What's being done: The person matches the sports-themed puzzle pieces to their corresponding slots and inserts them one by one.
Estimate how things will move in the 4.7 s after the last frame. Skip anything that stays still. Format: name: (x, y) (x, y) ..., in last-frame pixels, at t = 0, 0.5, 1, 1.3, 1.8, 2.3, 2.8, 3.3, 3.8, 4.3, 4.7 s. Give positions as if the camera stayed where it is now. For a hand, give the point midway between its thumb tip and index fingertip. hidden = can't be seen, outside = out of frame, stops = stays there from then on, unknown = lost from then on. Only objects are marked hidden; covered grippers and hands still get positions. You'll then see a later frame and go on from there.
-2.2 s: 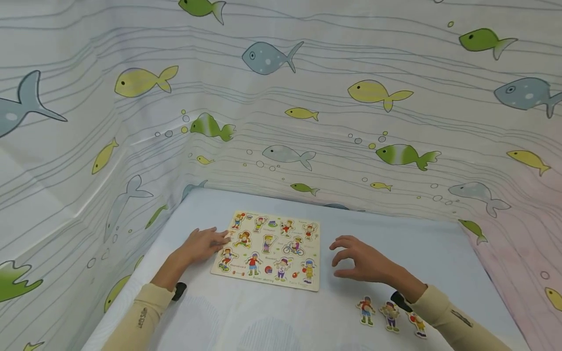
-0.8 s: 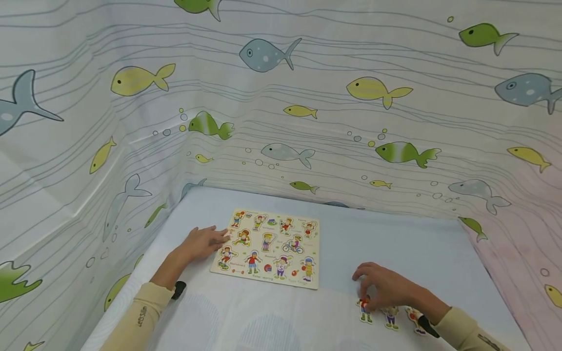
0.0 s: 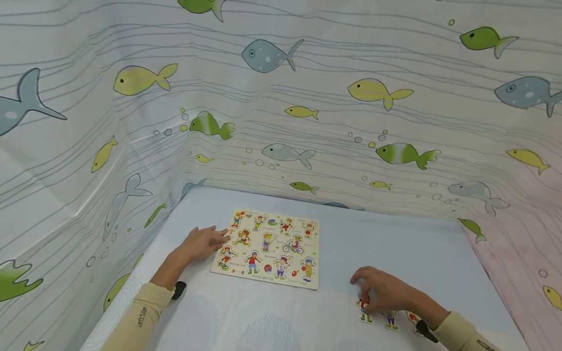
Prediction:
puzzle piece of child in red shirt and blue trousers: (365, 309) (362, 309) (356, 304) (348, 301) (335, 286) (326, 277) (308, 270) (287, 266) (274, 264) (258, 263) (252, 263)
right hand: (360, 311) (358, 311) (352, 305) (345, 303) (331, 288) (321, 279) (304, 273) (282, 270) (268, 265) (253, 263) (247, 264)

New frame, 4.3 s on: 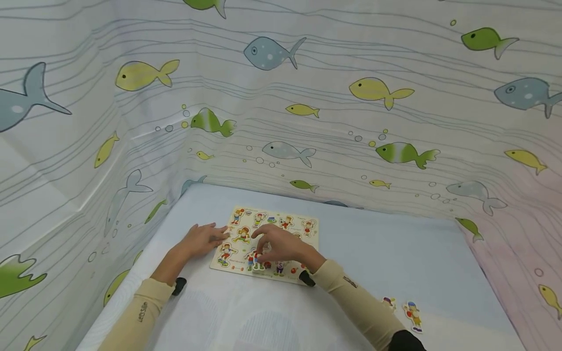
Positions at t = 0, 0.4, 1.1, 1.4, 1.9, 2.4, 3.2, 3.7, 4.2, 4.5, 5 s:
right hand: (253, 261) (247, 261) (246, 261) (247, 261) (246, 261) (246, 258) (275, 259) (298, 260) (323, 268) (330, 271) (347, 280)

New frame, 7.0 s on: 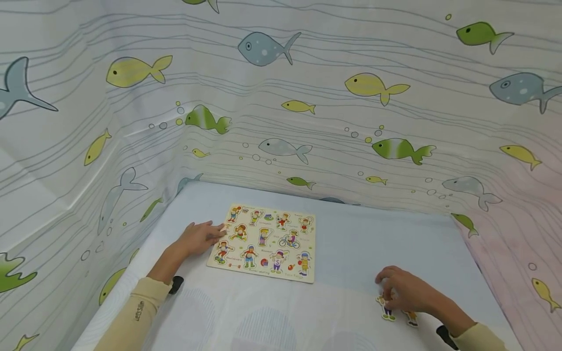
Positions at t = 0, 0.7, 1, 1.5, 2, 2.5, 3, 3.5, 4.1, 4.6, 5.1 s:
puzzle piece of child in purple shorts: (385, 306) (371, 299) (360, 292) (355, 285) (340, 274) (320, 264) (298, 259) (283, 260) (278, 261) stops
right hand: (381, 308) (368, 299) (359, 294) (353, 287) (337, 278) (317, 266) (294, 259) (279, 260) (272, 263) stops

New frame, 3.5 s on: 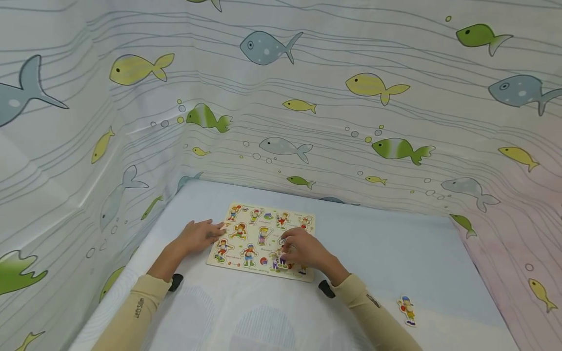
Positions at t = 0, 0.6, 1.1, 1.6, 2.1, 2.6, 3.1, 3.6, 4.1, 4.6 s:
right hand: (279, 259) (272, 262) (273, 262) (272, 261) (276, 256) (286, 256) (303, 261) (321, 263) (341, 274) (358, 286)

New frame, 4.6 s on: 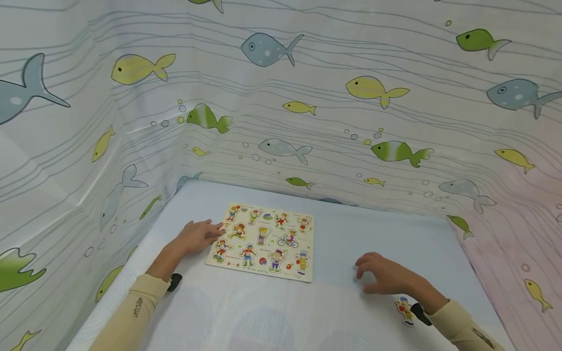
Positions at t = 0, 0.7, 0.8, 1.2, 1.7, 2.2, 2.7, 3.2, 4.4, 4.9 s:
puzzle piece of child in yellow with blue cap and red ball: (405, 310) (405, 310) (405, 310) (405, 310) (405, 309) (403, 306) (395, 299) (385, 285) (338, 262) (325, 259)
right hand: (357, 287) (385, 304) (389, 305) (397, 307) (402, 312) (401, 310) (391, 301) (383, 290) (335, 269) (322, 263)

